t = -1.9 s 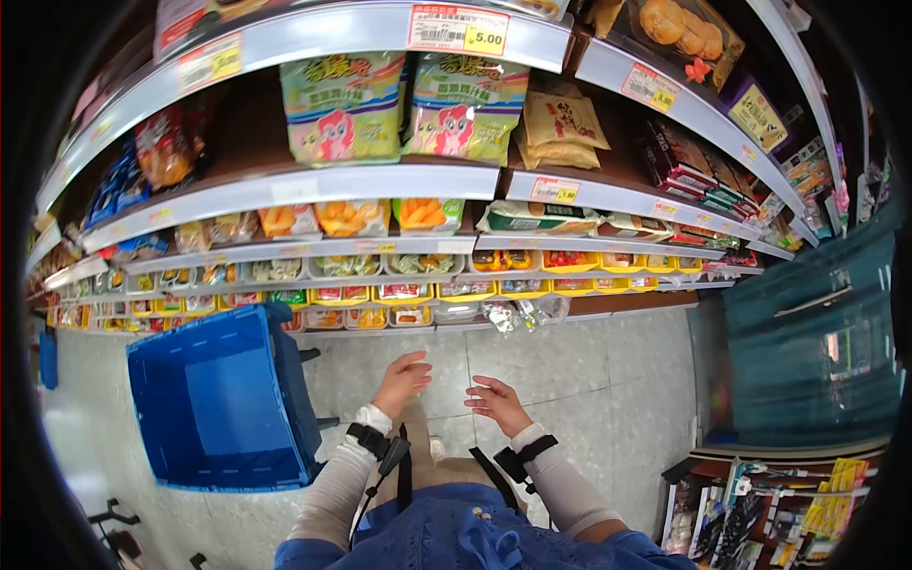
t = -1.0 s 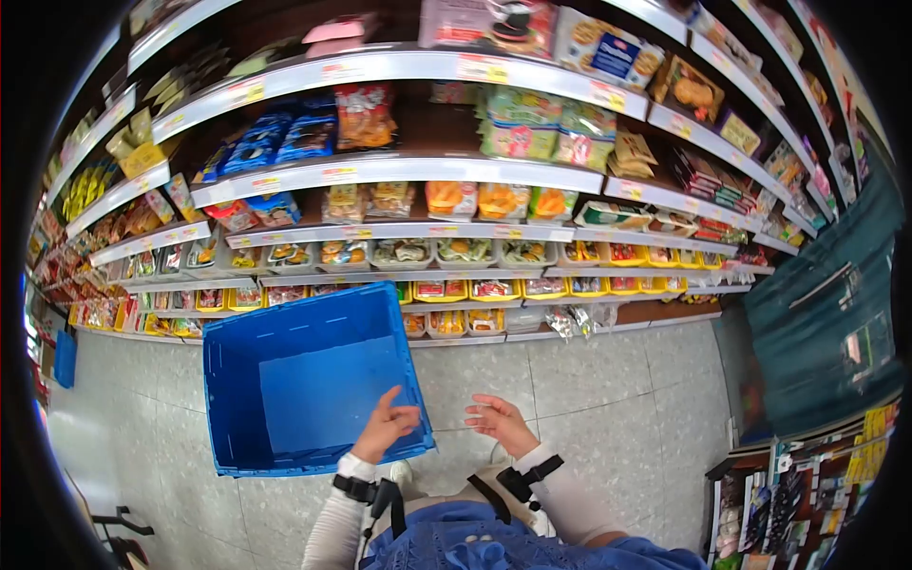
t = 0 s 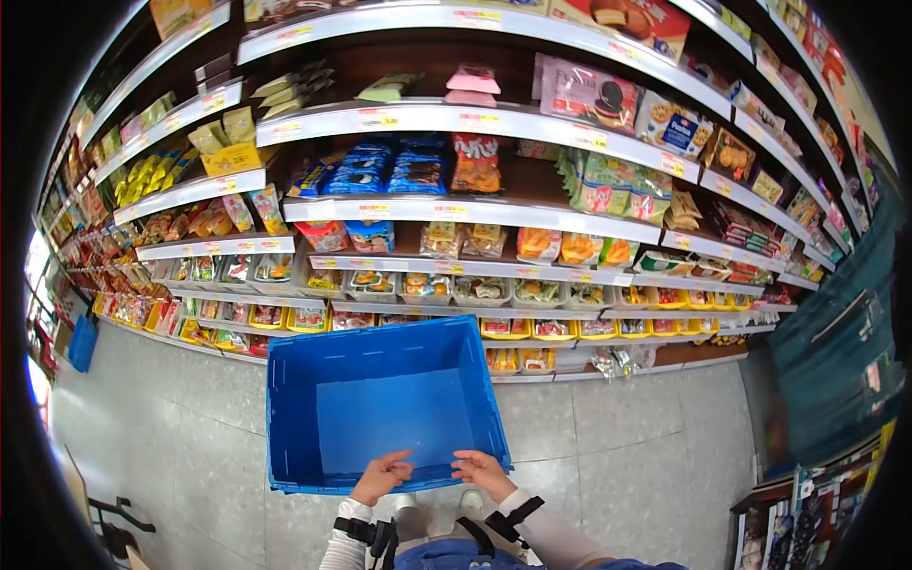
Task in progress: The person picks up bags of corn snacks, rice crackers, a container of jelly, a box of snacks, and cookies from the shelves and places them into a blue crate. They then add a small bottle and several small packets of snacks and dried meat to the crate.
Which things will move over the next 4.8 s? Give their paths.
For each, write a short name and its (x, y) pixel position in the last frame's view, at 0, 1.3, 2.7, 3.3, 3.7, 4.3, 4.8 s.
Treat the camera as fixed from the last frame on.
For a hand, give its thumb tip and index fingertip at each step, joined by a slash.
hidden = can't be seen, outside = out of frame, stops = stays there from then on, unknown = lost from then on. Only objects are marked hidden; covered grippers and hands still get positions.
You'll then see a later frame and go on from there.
yellow corn snack bag: hidden hidden (152, 163) (152, 163) (144, 169) (131, 175) (153, 236)
yellow corn snack bag: hidden hidden (165, 164) (165, 164) (159, 164) (147, 176) (164, 244)
left hand: (408, 471)/(407, 454) (280, 488)/(291, 472) (150, 308)/(157, 299) (121, 191)/(116, 176) (130, 180)/(130, 161) (115, 194)/(115, 180) (128, 259)/(125, 251)
right hand: (461, 463)/(455, 456) (326, 496)/(327, 486) (194, 340)/(198, 334) (133, 210)/(135, 192) (146, 178)/(142, 157) (132, 194)/(127, 181) (144, 276)/(137, 260)

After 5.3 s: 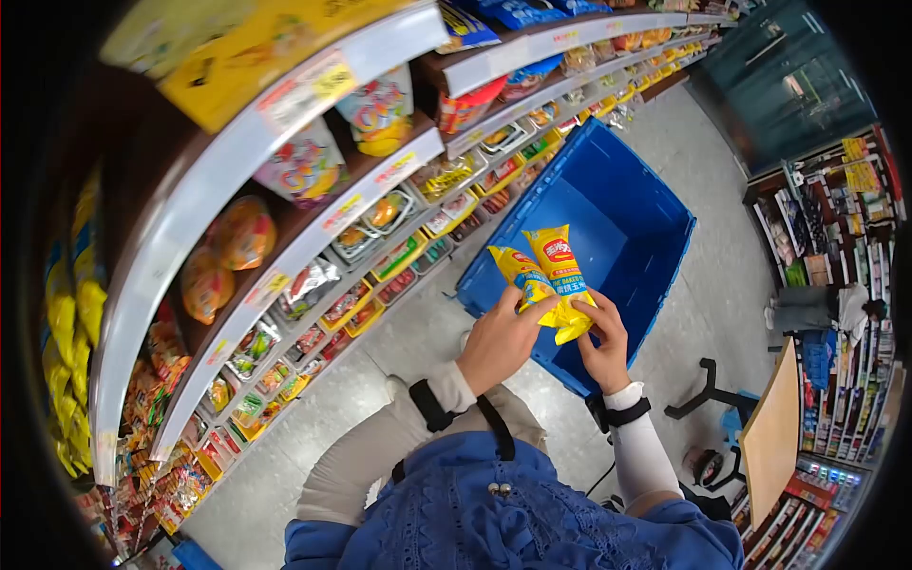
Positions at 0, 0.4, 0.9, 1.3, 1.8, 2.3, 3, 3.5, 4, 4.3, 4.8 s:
yellow corn snack bag: (524, 278) (513, 272) (505, 298) (518, 317) stops
yellow corn snack bag: (561, 278) (539, 268) (522, 285) (523, 299) stops
green rice cracker bag: hidden hidden hidden hidden hidden (148, 398) (146, 405) (151, 398) (225, 406) (358, 363) (560, 264)
left hand: (533, 326)/(553, 300) (532, 286)/(536, 266) (537, 317)/(533, 300) (552, 330)/(549, 333) (514, 302)/(514, 277) (277, 441)/(269, 407) (139, 434)/(125, 423) (135, 424)/(127, 410) (226, 473)/(219, 437) (349, 439)/(329, 398) (565, 294)/(551, 284)
right hand: (580, 329)/(577, 305) (561, 292)/(552, 274) (553, 308)/(543, 301) (541, 330)/(533, 320) (534, 287)/(527, 277) (319, 412)/(308, 399) (142, 416)/(139, 391) (141, 403)/(139, 386) (259, 471)/(239, 430) (383, 429)/(387, 380) (579, 284)/(578, 277)

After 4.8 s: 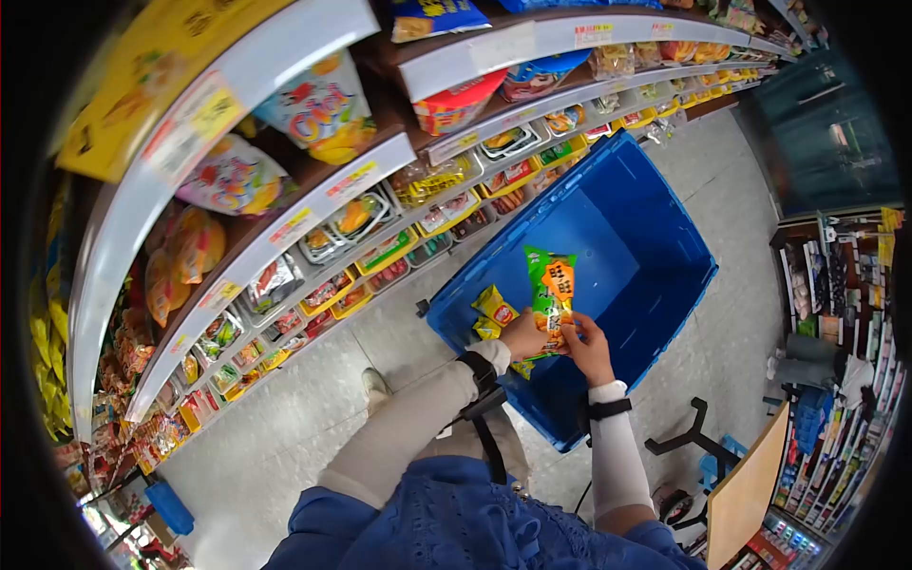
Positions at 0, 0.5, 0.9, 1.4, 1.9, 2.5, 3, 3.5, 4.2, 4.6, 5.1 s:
green rice cracker bag: (551, 295) (528, 288) stops
purple jelly drink pouch: (235, 178) (235, 178) (235, 178) (235, 178) (238, 183) (278, 263) (536, 314) (514, 290) (525, 267) hidden hidden
left hand: (548, 333)/(537, 317) (558, 320)/(555, 319) (564, 311)/(567, 306) (373, 368)/(378, 339) (208, 241)/(184, 212) (216, 325)/(212, 301) (519, 324)/(520, 312) (505, 288)/(504, 287) (533, 289)/(528, 270) (490, 297)/(494, 274) (282, 168)/(251, 138)
right hand: (566, 326)/(567, 316) (554, 309)/(552, 303) (549, 311)/(548, 300) (404, 361)/(399, 337) (213, 212)/(233, 140) (275, 286)/(263, 265) (559, 321)/(556, 315) (530, 285)/(527, 279) (531, 277)/(529, 260) (504, 270)/(496, 251) (332, 153)/(359, 79)

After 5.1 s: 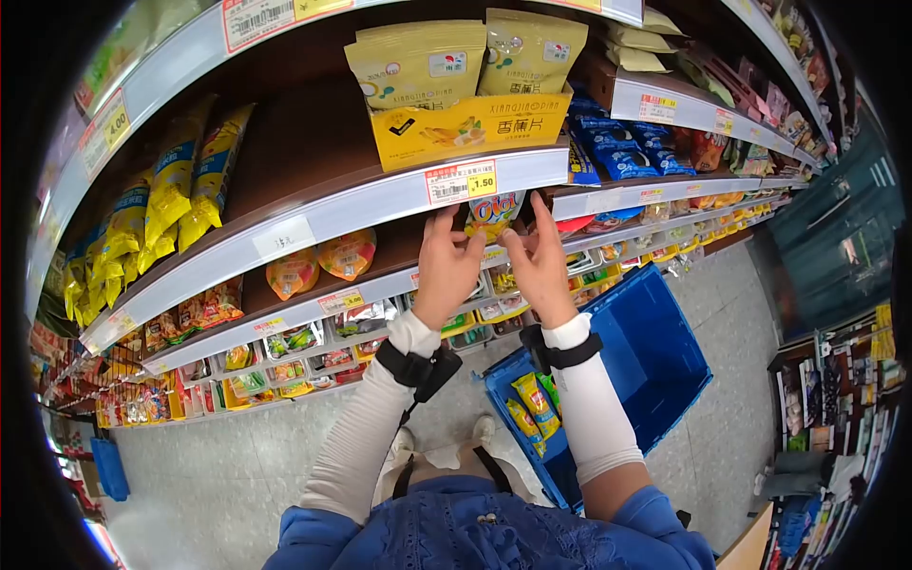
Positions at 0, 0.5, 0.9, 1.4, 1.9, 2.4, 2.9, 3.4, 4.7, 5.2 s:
blue and orange jelly drink pouch: (493, 215) (505, 218) (540, 288) (581, 418) (566, 451) (571, 446) (560, 434) stops
orange fruit jelly cup: (346, 252) (346, 252) (346, 252) (346, 252) (346, 252) (346, 252) (346, 252) (346, 252) (445, 304) (560, 367)
left hand: (478, 231)/(458, 202) (485, 235)/(481, 213) (516, 299)/(531, 276) (571, 413)/(573, 410) (557, 453)/(555, 449) (560, 438)/(559, 436) (561, 402)/(561, 396) (368, 349)/(368, 330) (429, 333)/(415, 308) (549, 380)/(546, 365)
right hand: (512, 237)/(536, 199) (516, 233)/(527, 214) (561, 305)/(569, 290) (588, 425)/(593, 415) (575, 446)/(573, 444) (572, 437)/(571, 436) (554, 403)/(555, 376) (404, 355)/(404, 324) (470, 319)/(479, 301) (576, 376)/(580, 377)

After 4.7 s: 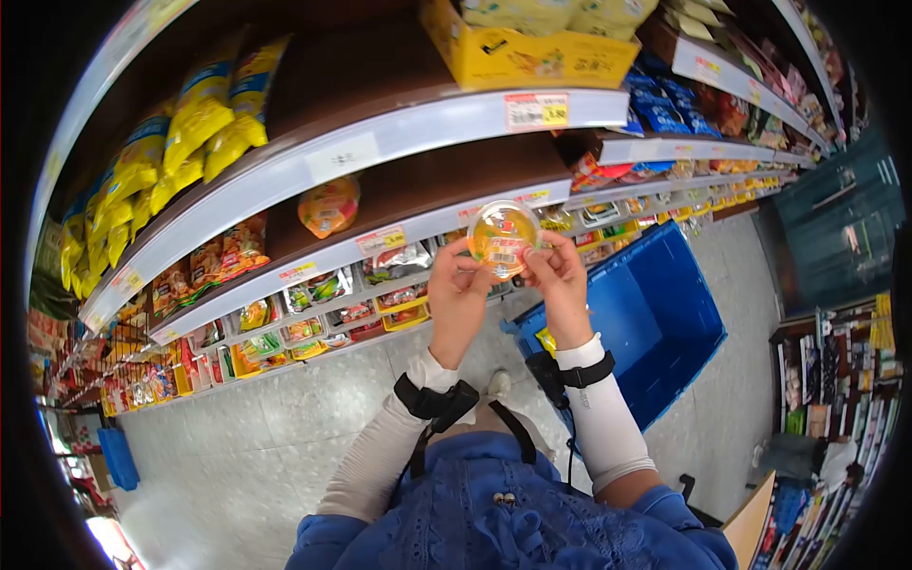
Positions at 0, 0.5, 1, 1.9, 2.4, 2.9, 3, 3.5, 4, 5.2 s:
orange fruit jelly cup: (503, 238) (596, 314) (555, 339) (550, 339) hidden hidden hidden hidden (537, 342) (537, 342)
orange fruit jelly cup: (329, 205) (329, 205) (329, 205) (329, 205) (329, 205) (329, 205) (331, 209) (374, 228) (573, 283) (570, 340)
left hand: (489, 267)/(473, 242) (589, 324)/(584, 310) (579, 328)/(566, 329) (578, 306)/(571, 319) (509, 295)/(511, 282) (303, 214)/(291, 211) (306, 213)/(302, 206) (344, 244)/(338, 224) (557, 289)/(554, 274) (566, 345)/(564, 339)
right hand: (530, 253)/(537, 236) (614, 321)/(617, 322) (570, 342)/(575, 342) (555, 348)/(558, 339) (539, 308)/(536, 298) (358, 211)/(368, 190) (351, 207)/(365, 187) (400, 232)/(405, 217) (596, 292)/(599, 287) (576, 352)/(579, 350)

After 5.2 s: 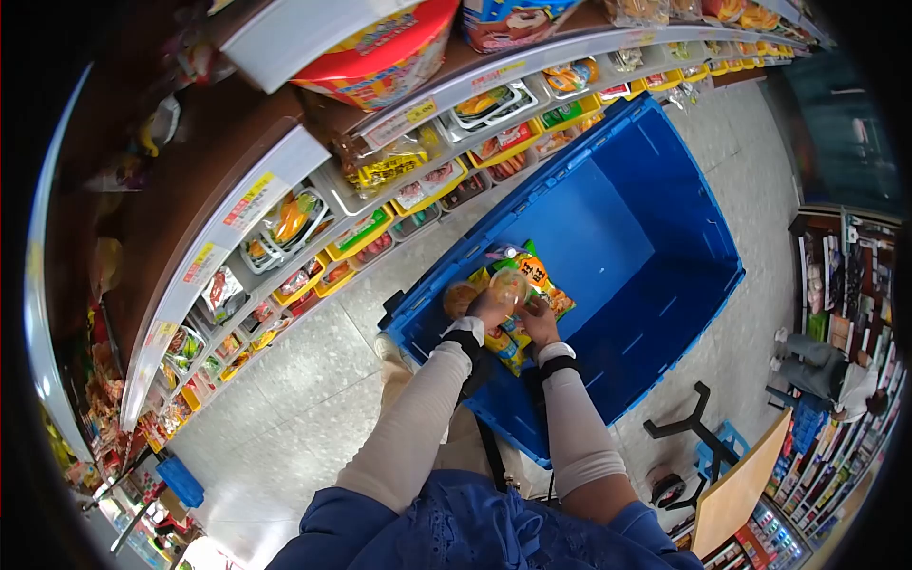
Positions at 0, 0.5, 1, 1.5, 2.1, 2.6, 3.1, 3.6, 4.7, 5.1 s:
clear fruit jelly cup: hidden hidden (86, 337) (87, 344) (88, 355) (190, 431) (493, 387) (510, 348) (565, 335) (570, 342)
left hand: (498, 305)/(497, 291) (445, 334)/(448, 313) (104, 368)/(108, 347) (90, 309)/(99, 292) (103, 361)/(104, 352) (208, 419)/(213, 429) (471, 374)/(462, 365) (496, 343)/(484, 331) (554, 347)/(547, 342) (563, 316)/(561, 302)
right hand: (516, 310)/(525, 299) (469, 334)/(469, 319) (129, 375)/(127, 354) (94, 302)/(103, 288) (102, 346)/(110, 340) (233, 412)/(236, 376) (521, 380)/(527, 371) (521, 345)/(530, 341) (565, 335)/(572, 335) (572, 308)/(575, 304)

